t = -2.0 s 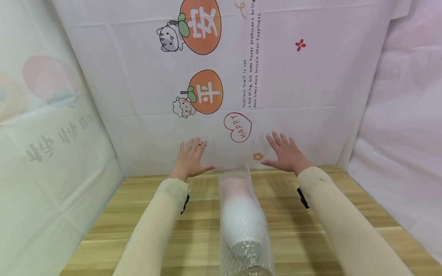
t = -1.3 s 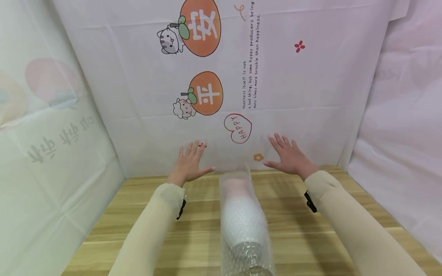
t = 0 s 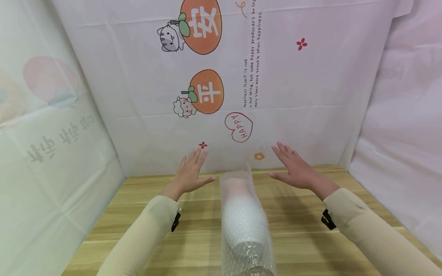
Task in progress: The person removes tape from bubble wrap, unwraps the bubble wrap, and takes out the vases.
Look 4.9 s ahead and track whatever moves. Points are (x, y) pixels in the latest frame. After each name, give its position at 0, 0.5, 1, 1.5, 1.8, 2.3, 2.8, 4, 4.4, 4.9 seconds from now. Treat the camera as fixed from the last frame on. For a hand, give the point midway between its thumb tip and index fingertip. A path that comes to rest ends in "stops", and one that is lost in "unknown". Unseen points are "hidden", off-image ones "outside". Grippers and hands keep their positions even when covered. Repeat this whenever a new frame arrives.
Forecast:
left hand: (215, 164) (216, 168) (218, 174) (221, 181) (223, 184) (226, 189) (231, 193) (234, 197) stops

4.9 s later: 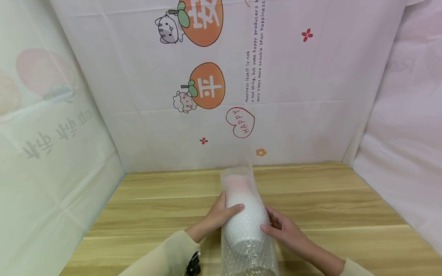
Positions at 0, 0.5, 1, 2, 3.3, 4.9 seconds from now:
right hand: (267, 216) (266, 215) (267, 216) (267, 218) (268, 216) (275, 209)

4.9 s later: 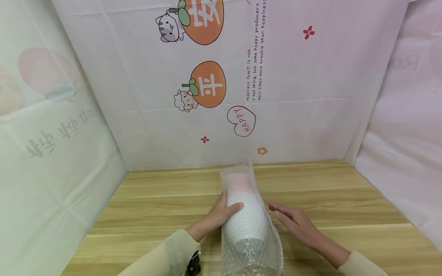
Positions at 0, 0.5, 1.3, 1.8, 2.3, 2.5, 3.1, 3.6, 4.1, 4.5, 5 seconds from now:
right hand: (277, 207) (271, 199) (262, 198) (263, 198) (262, 199) (262, 199) (262, 199) (263, 199) (264, 198) (265, 197) (268, 193)

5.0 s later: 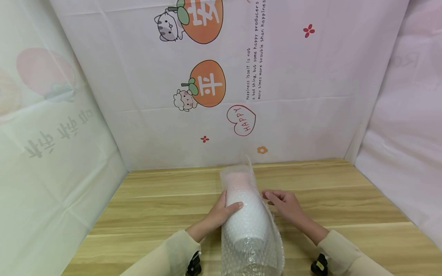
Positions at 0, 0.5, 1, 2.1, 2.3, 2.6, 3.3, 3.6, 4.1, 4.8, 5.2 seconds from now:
right hand: (268, 193) (268, 186) (261, 184) (259, 185) (259, 186) (259, 186) (264, 184) (264, 184) (264, 176) (260, 171) (257, 172)

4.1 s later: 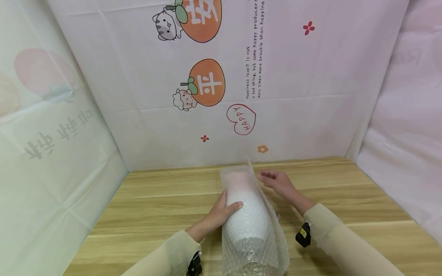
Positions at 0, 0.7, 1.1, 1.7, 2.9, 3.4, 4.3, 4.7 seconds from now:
right hand: (264, 175) (260, 170) (257, 171) stops

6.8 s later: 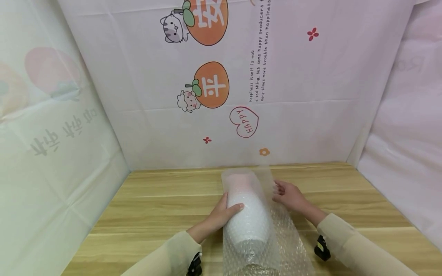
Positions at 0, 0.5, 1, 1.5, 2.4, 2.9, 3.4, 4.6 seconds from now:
left hand: (239, 197) (239, 197) (239, 197) (239, 197) (239, 197) (239, 197) (239, 198) (245, 188)
right hand: (278, 189) (279, 192) (281, 191) (274, 197) (274, 202) (275, 206) stops

